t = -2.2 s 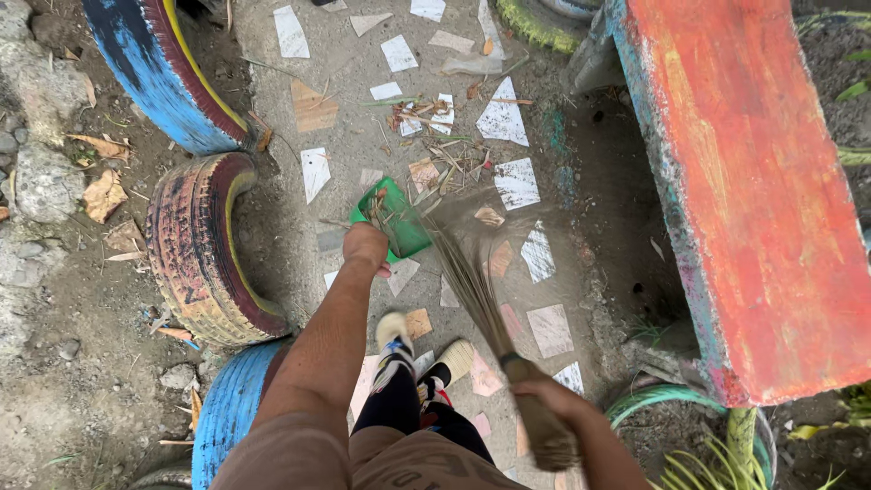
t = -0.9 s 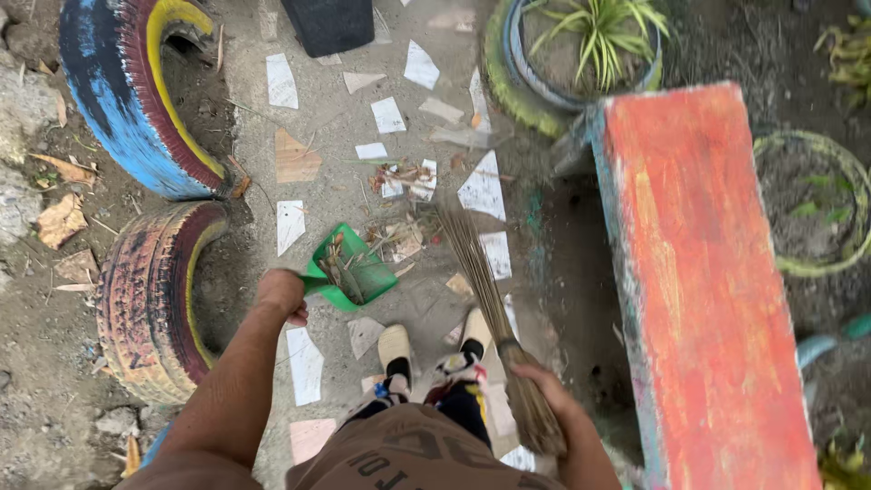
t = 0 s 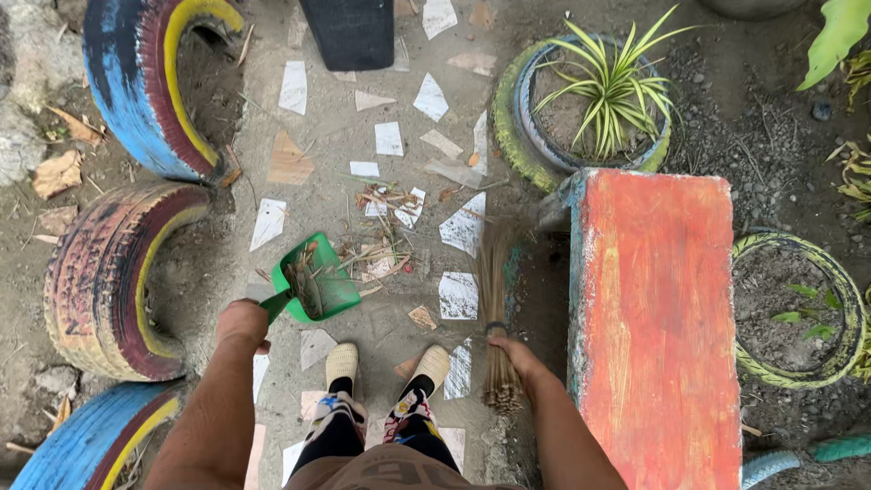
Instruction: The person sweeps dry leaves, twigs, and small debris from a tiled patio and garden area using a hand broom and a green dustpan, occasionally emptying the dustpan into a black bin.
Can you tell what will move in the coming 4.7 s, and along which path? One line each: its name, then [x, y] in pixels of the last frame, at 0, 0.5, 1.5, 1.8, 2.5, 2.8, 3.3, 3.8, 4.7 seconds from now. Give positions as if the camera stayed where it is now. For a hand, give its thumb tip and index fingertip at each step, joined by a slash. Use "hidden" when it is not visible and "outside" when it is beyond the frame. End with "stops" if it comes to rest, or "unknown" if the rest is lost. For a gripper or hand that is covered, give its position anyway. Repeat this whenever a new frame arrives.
green long-handled dustpan: [312, 279] [304, 289] [144, 406] [91, 453] [44, 422] [52, 401] [96, 386] [155, 355] [141, 216]
brown stick hand broom: [497, 317] [489, 306] [374, 485] [392, 463] [377, 368] [274, 472] [328, 273] [302, 258] [251, 210]
left hand: [257, 316]/[265, 320] [277, 331]/[272, 313] outside outside outside outside outside outside [94, 312]/[101, 295]
right hand: [496, 338]/[493, 354] [502, 322]/[492, 341] [400, 470]/outside outside/[418, 466] [394, 384]/[400, 373] [290, 452]/[300, 466] [341, 284]/[347, 294] [315, 263]/[314, 274] [257, 212]/[256, 224]

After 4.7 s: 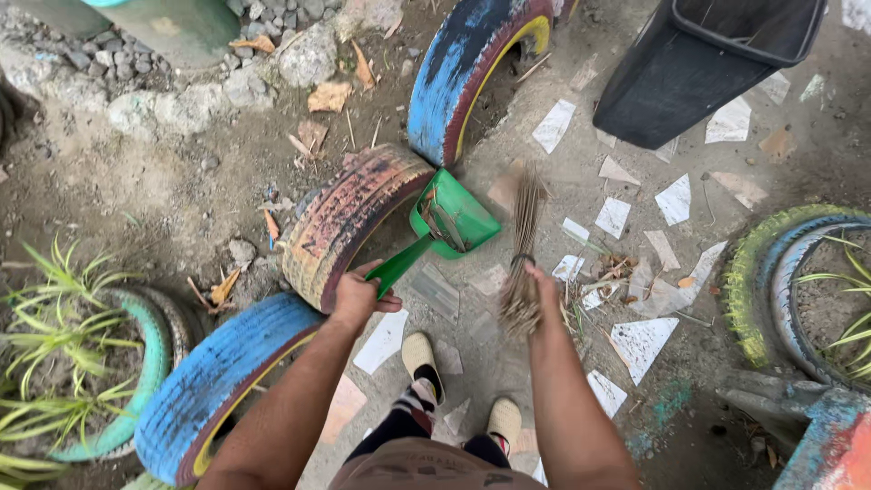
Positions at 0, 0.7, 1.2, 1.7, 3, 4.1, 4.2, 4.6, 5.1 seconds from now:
green long-handled dustpan: [448, 220] [452, 195] [482, 149] [506, 116] [617, 96] [609, 126] [616, 128] [634, 136] [648, 137]
brown stick hand broom: [523, 256] [500, 220] [543, 194] [563, 113] [555, 276] [592, 280] [581, 325] [601, 245] [637, 362]
left hand: [377, 281]/[381, 264] [396, 229]/[401, 216] [407, 187]/[412, 179] [429, 165]/[431, 158] [555, 86]/[568, 84] [550, 104]/[566, 103] [555, 105]/[570, 105] [574, 98]/[589, 103] [595, 101]/[608, 104]
right hand: [530, 263]/[516, 268] [504, 237]/[495, 239] [538, 209]/[530, 214] [567, 117]/[549, 130] [560, 271]/[549, 272] [562, 278]/[563, 298] [553, 319]/[549, 333] [589, 235]/[569, 235] [637, 345]/[609, 329]

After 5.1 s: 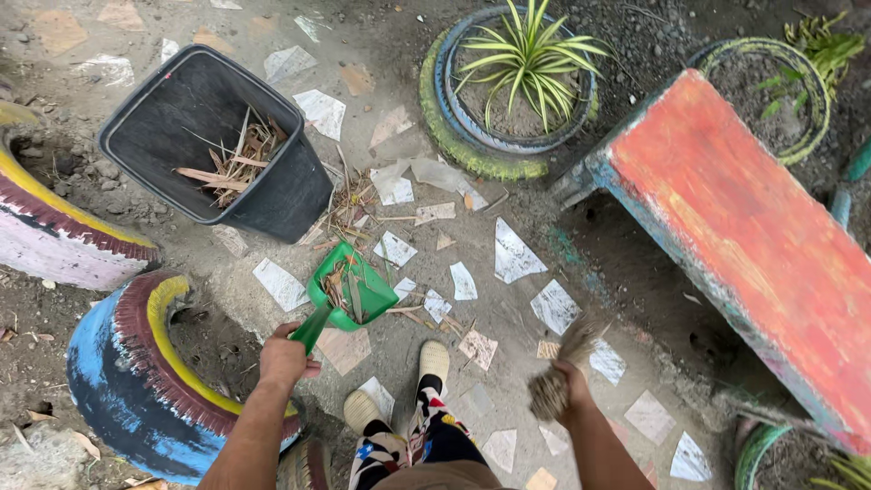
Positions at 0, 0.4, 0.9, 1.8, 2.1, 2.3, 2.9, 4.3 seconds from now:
green long-handled dustpan: [348, 289] [352, 285] [343, 289] [315, 273] [316, 273] [321, 273] [335, 266] [344, 245]
brown stick hand broom: [565, 365] [415, 245] [429, 246] [410, 364] [493, 416] [428, 360] [557, 371] [529, 172]
left hand: [298, 348]/[302, 323] [313, 341]/[315, 314] [299, 343]/[305, 317] [259, 314]/[271, 291] [263, 320]/[276, 296] [268, 319]/[274, 292] [287, 315]/[291, 309] [311, 325]/[307, 315]
right hand: [549, 357]/[529, 375] [430, 279]/[426, 269] [435, 279]/[438, 278] [402, 404]/[401, 407] [479, 447]/[478, 450] [418, 384]/[421, 386] [544, 369]/[533, 378] [560, 176]/[557, 193]

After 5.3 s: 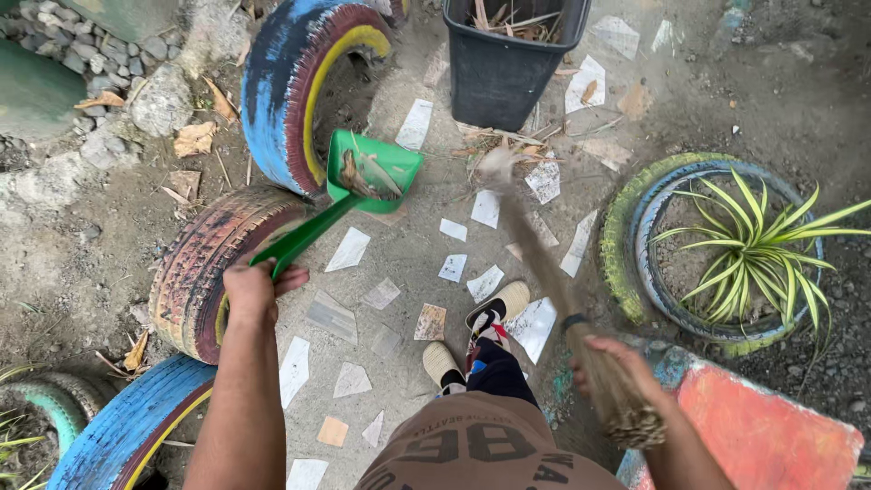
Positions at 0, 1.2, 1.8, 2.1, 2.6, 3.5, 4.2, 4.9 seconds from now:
green long-handled dustpan: [366, 177] [409, 170] [480, 132] [493, 129] [519, 116] [552, 86] [596, 73] [667, 3]
brown stick hand broom: [566, 308] [551, 219] [592, 210] [630, 194] [693, 166] [584, 128] [635, 142] [776, 131]
left hand: [269, 257]/[276, 244] [322, 244]/[326, 235] [390, 188]/[394, 180] [413, 171]/[416, 165] [433, 146]/[438, 142] [489, 99]/[495, 100] [535, 86]/[541, 87] [603, 30]/[601, 29]
right hand: [588, 340]/[574, 346] [568, 236]/[548, 243] [608, 213]/[588, 225] [645, 219]/[632, 224] [699, 191]/[694, 185] [583, 150]/[563, 168] [647, 162]/[627, 177] [779, 143]/[749, 163]

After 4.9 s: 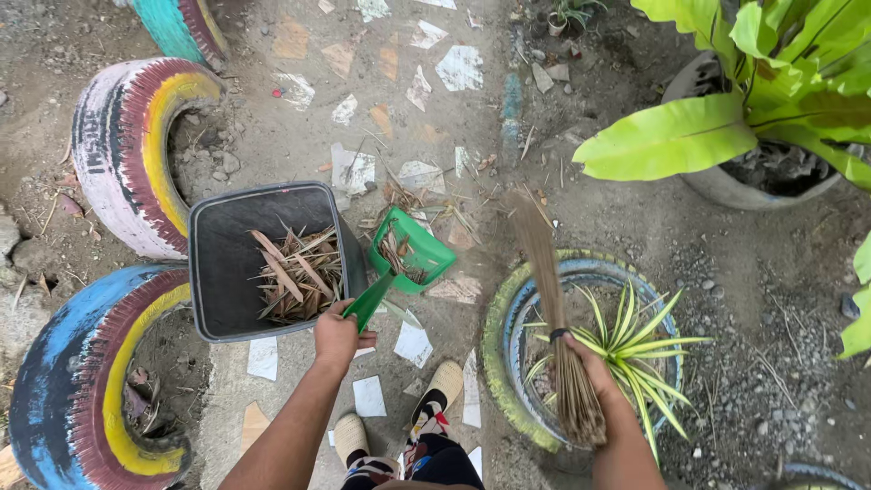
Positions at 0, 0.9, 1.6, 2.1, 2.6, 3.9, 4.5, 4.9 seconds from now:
green long-handled dustpan: [406, 255] [428, 195] [445, 125] [444, 115] [450, 71] [504, 3] [496, 9] [509, 5]
brown stick hand broom: [555, 321] [526, 300] [516, 248] [509, 207] [620, 129] [649, 90] [593, 98] [559, 140]
left hand: [354, 313]/[356, 300] [372, 237]/[372, 227] [403, 154]/[407, 142] [391, 123]/[396, 116] [395, 83]/[399, 79] outside [485, 3]/[486, 16] [478, 6]/[479, 6]
right hand: [560, 339]/[548, 356] [528, 320]/[527, 328] [519, 267]/[517, 274] [507, 215]/[506, 230] [603, 147]/[600, 162] [647, 99]/[654, 105] [578, 106]/[592, 124] [545, 164]/[568, 171]

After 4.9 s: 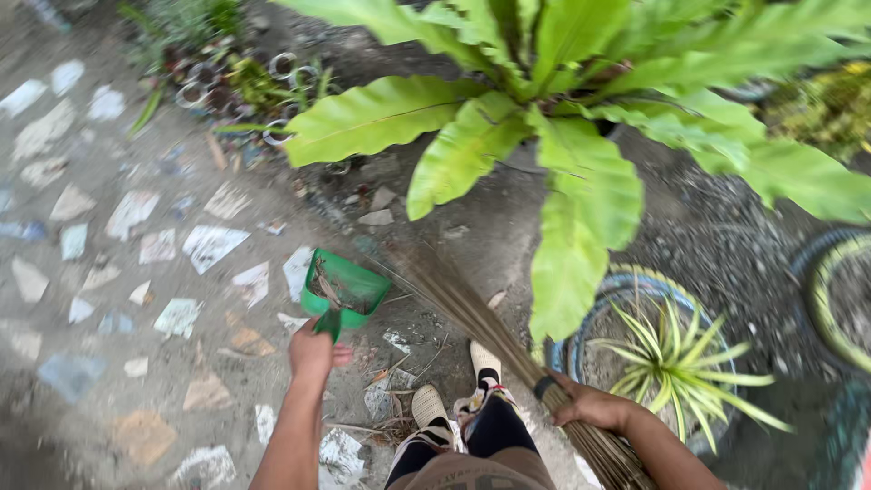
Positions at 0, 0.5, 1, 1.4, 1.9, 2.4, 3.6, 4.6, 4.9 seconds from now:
green long-handled dustpan: [343, 290] [488, 250] [591, 229] [667, 213] [791, 186] [782, 144] outside outside outside
brown stick hand broom: [517, 361] [665, 364] [654, 354] [770, 365] [836, 366] [768, 248] [865, 223] outside outside
left hand: [327, 329]/[320, 314] [424, 301]/[426, 279] [535, 252]/[533, 244] [613, 210]/[621, 198] [734, 151]/[740, 140] [757, 121]/[762, 126] [865, 114]/[856, 120] outside outside
right hand: [552, 422]/[546, 367] [652, 393]/[666, 373] [657, 366]/[653, 344] [768, 383]/[759, 381] [836, 373]/[806, 379] [785, 272]/[757, 286] outside/[843, 240] outside outside

